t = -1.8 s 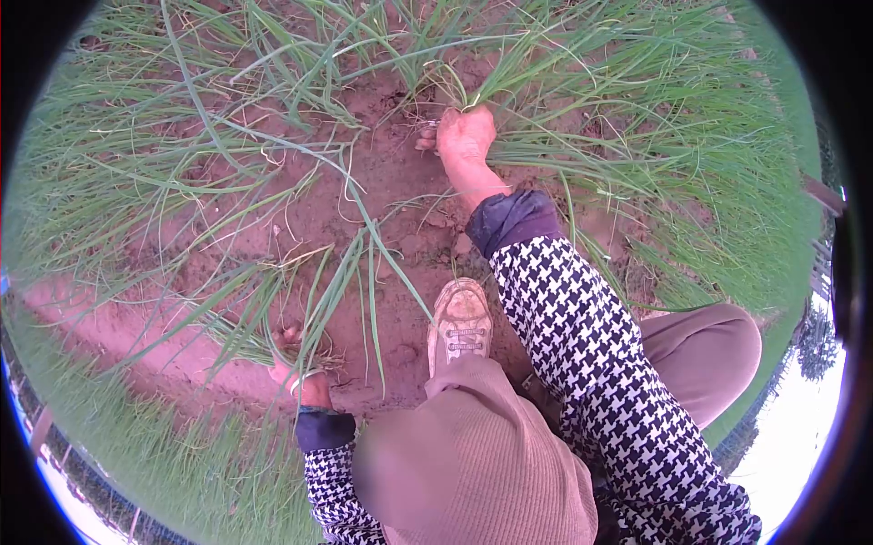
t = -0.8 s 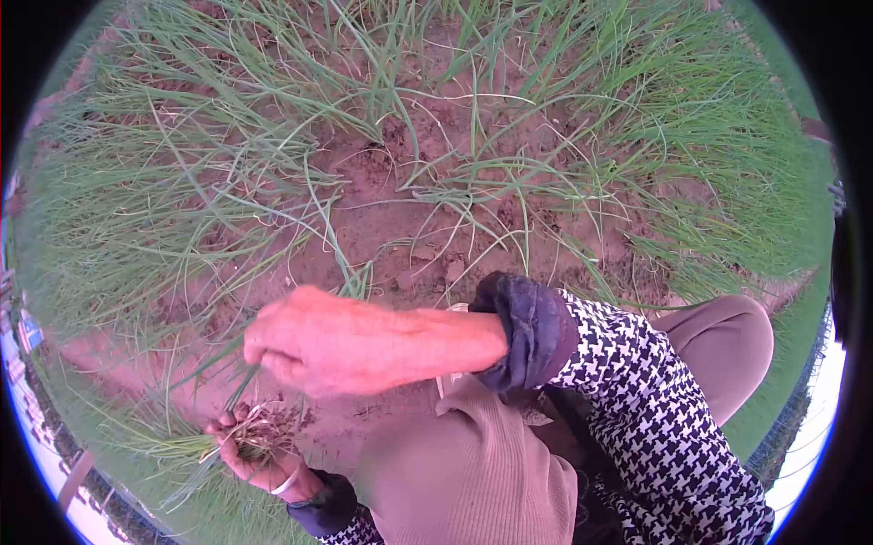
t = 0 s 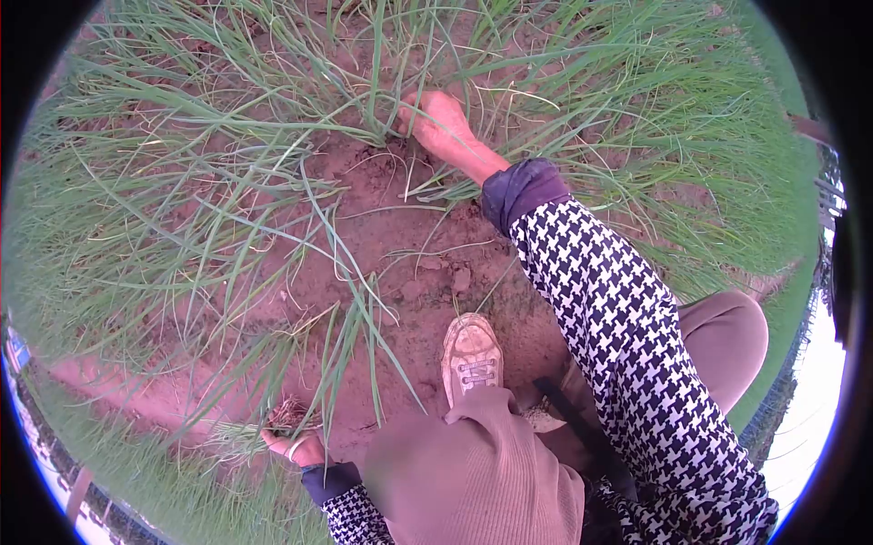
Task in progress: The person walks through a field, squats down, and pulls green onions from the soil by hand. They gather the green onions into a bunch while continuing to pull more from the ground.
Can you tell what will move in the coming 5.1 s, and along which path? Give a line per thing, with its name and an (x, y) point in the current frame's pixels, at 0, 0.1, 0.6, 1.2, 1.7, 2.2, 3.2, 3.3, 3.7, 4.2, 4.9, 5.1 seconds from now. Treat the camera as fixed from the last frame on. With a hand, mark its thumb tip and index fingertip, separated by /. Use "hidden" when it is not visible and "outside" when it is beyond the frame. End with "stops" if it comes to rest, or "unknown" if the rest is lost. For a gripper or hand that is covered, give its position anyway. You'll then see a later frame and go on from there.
bunch of green onions: (259, 433) (253, 411) (257, 418) (255, 412) (256, 436) (227, 411) (252, 435) (248, 440) (244, 438) (237, 434) (247, 425) (234, 435)
handful of green onions: hidden hidden (390, 58) (350, 81) (389, 55) (272, 144) (269, 182) (252, 200) (252, 221) (269, 162) (275, 174) (234, 207)
left hand: (260, 426)/(269, 412) (256, 405)/(267, 389) (261, 412)/(267, 399) (263, 405)/(271, 397) (263, 423)/(273, 425) (236, 403)/(243, 401) (260, 431)/(269, 418) (257, 435)/(265, 423) (249, 436)/(257, 424) (246, 431)/(254, 419) (254, 422)/(262, 409) (241, 431)/(249, 418)
right hand: (403, 118)/(400, 111) (403, 103)/(403, 96) (399, 74)/(399, 64) (355, 96)/(361, 80) (393, 59)/(393, 69) (267, 184)/(278, 178) (280, 212)/(286, 195) (267, 220)/(273, 204) (266, 244)/(263, 234) (259, 193)/(263, 192) (265, 211)/(273, 201) (232, 235)/(240, 223)

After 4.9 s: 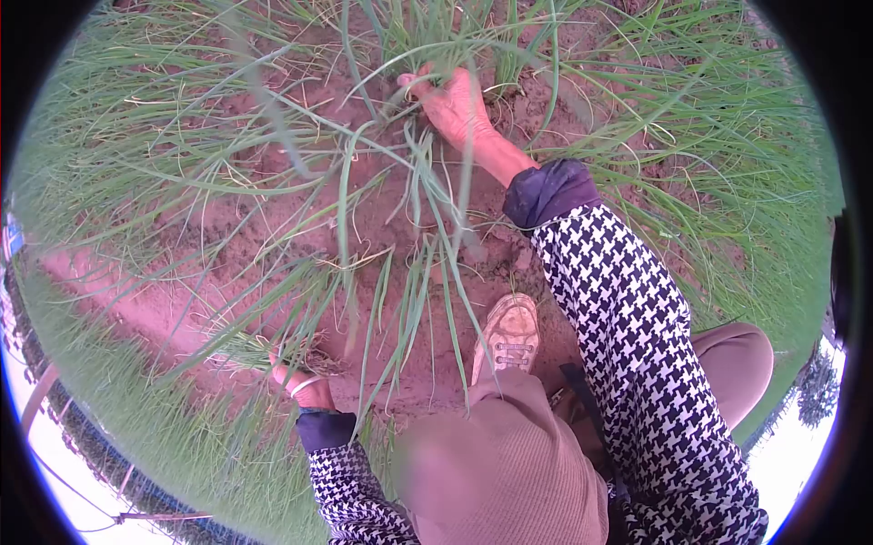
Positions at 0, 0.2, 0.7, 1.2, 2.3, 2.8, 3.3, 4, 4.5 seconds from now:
bunch of green onions: (262, 353) (241, 363) (241, 365) (265, 398) hidden outside (162, 518) (175, 531) outside
handful of green onions: (431, 57) (359, 76) (355, 54) (490, 156) hidden hidden hidden hidden hidden
left hand: (272, 351)/(286, 337) (252, 360)/(266, 345) (253, 360)/(265, 349) (277, 390)/(292, 383) unknown
right hand: (403, 92)/(409, 87) (344, 105)/(354, 99) (351, 86)/(365, 85) (492, 201)/(496, 203) unknown

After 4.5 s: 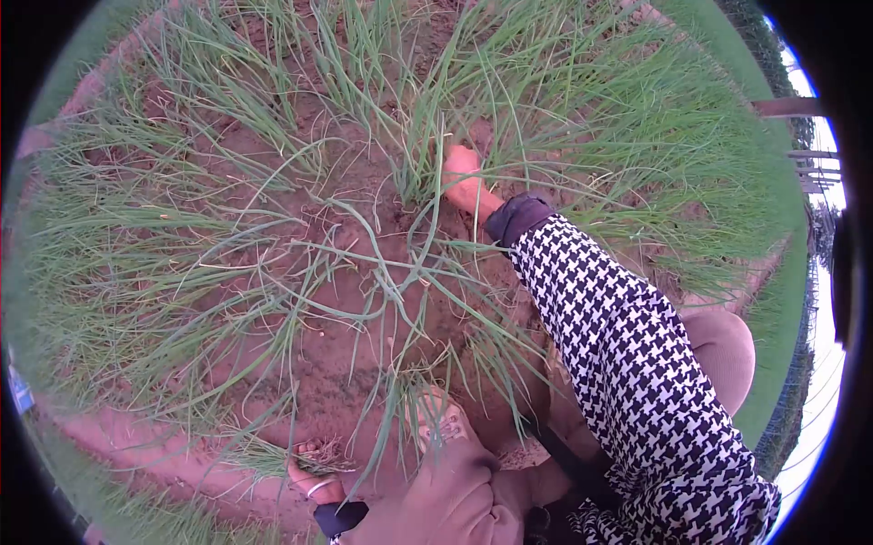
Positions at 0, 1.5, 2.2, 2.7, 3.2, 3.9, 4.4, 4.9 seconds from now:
bunch of green onions: (280, 459) (255, 456) (253, 476) (254, 448) (253, 444) (247, 436) (258, 432) (242, 441)
handful of green onions: (434, 150) (361, 146) (372, 158) (377, 139) (362, 137) (358, 136) (378, 154) (356, 147)
left hand: (290, 451)/(298, 450) (264, 450)/(274, 447) (259, 469)/(269, 463) (261, 441)/(271, 435) (261, 436)/(270, 432) (257, 428)/(268, 424) (269, 427)/(279, 427) (251, 433)/(259, 427)
right hand: (434, 163)/(441, 160) (370, 176)/(369, 175) (367, 186)/(372, 178) (370, 165)/(387, 161) (360, 166)/(362, 161) (371, 164)/(371, 151) (383, 172)/(380, 161) (355, 170)/(370, 159)

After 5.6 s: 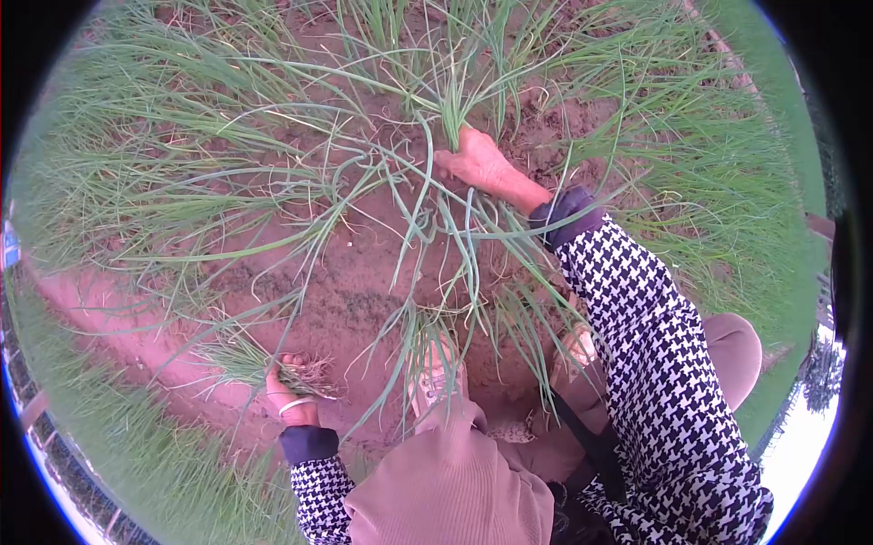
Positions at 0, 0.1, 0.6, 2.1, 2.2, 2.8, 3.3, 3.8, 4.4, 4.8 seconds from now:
bunch of green onions: (259, 368) (260, 370) (269, 365) (272, 379) (271, 381) (275, 376) (283, 377) (288, 379) (255, 405) (303, 376)
handful of green onions: (452, 123) (439, 116) (505, 116) (437, 72) (461, 71) (454, 131) (461, 133) (417, 136) (389, 166) (387, 191)
left hand: (274, 360)/(280, 358) (277, 361)/(283, 359) (284, 359)/(291, 358) (285, 377)/(295, 374) (285, 378)/(294, 375) (289, 374)/(298, 372) (297, 373)/(306, 370) (306, 375)/(314, 370) (275, 396)/(284, 396) (318, 371)/(325, 369)
right hand: (439, 156)/(444, 144) (432, 145)/(443, 134) (472, 140)/(483, 147) (434, 82)/(437, 79) (440, 81)/(440, 81) (444, 167)/(444, 159) (449, 168)/(455, 159) (419, 158)/(420, 149) (378, 205)/(374, 188) (401, 217)/(411, 202)

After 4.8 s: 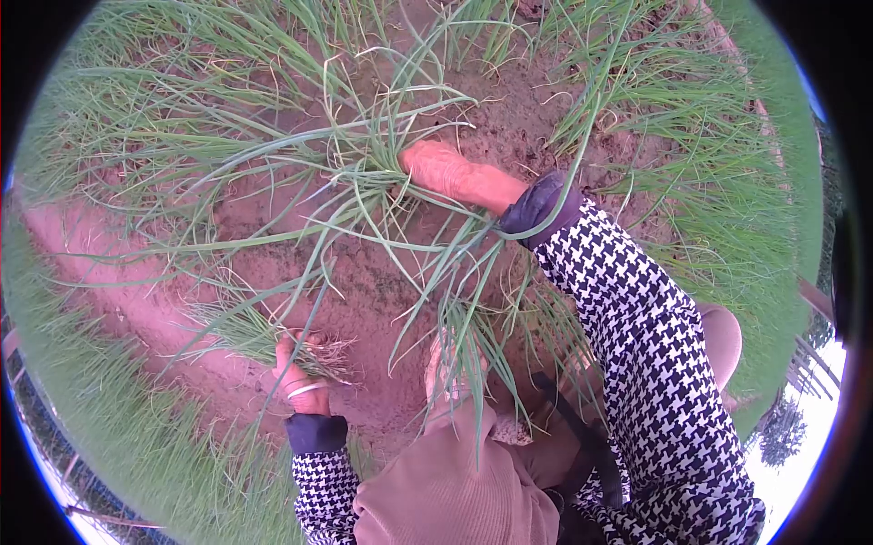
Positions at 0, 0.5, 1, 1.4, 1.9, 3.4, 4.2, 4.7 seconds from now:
bunch of green onions: (266, 342) (261, 350) (255, 346) (258, 344) (262, 349) (285, 347) hidden hidden
handful of green onions: (389, 161) (424, 118) (354, 159) (466, 95) (417, 79) (390, 140) hidden hidden
left hand: (282, 338)/(290, 338) (280, 345)/(288, 342) (278, 345)/(287, 343) (280, 341)/(291, 341) (284, 345)/(294, 344) (306, 341)/(308, 339) unknown
right hand: (398, 190)/(410, 177) (400, 144)/(403, 136) (364, 174)/(375, 161) (427, 110)/(426, 114) (417, 98)/(425, 100) (359, 157)/(361, 151) unknown

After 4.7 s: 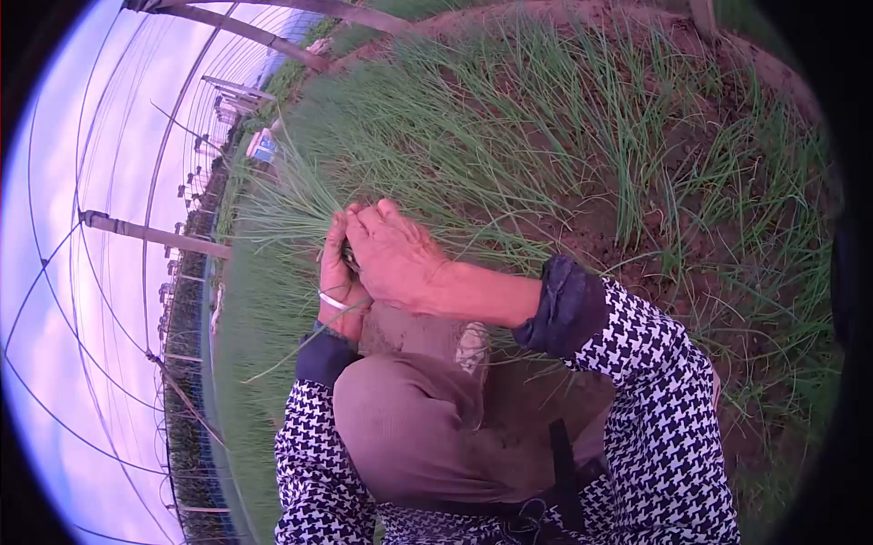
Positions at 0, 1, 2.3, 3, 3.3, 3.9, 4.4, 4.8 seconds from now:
bunch of green onions: (322, 225) (328, 232) (358, 201) (356, 206) (357, 199) (359, 223) (352, 232) (348, 222)
handful of green onions: hidden hidden (401, 172) (413, 166) (413, 163) (427, 170) (407, 172) (404, 162)
left hand: (333, 224)/(354, 212) (335, 228)/(336, 231) (362, 202)/(362, 203) (361, 206)/(363, 208) (362, 201)/(363, 203) (365, 224)/(366, 225) (359, 231)/(361, 232) (354, 222)/(356, 223)
right hand: (367, 258)/(362, 232) (377, 177)/(379, 177) (404, 174)/(404, 172) (415, 170)/(417, 168) (413, 168)/(415, 169) (427, 172)/(429, 171) (409, 172)/(411, 168) (407, 163)/(408, 161)

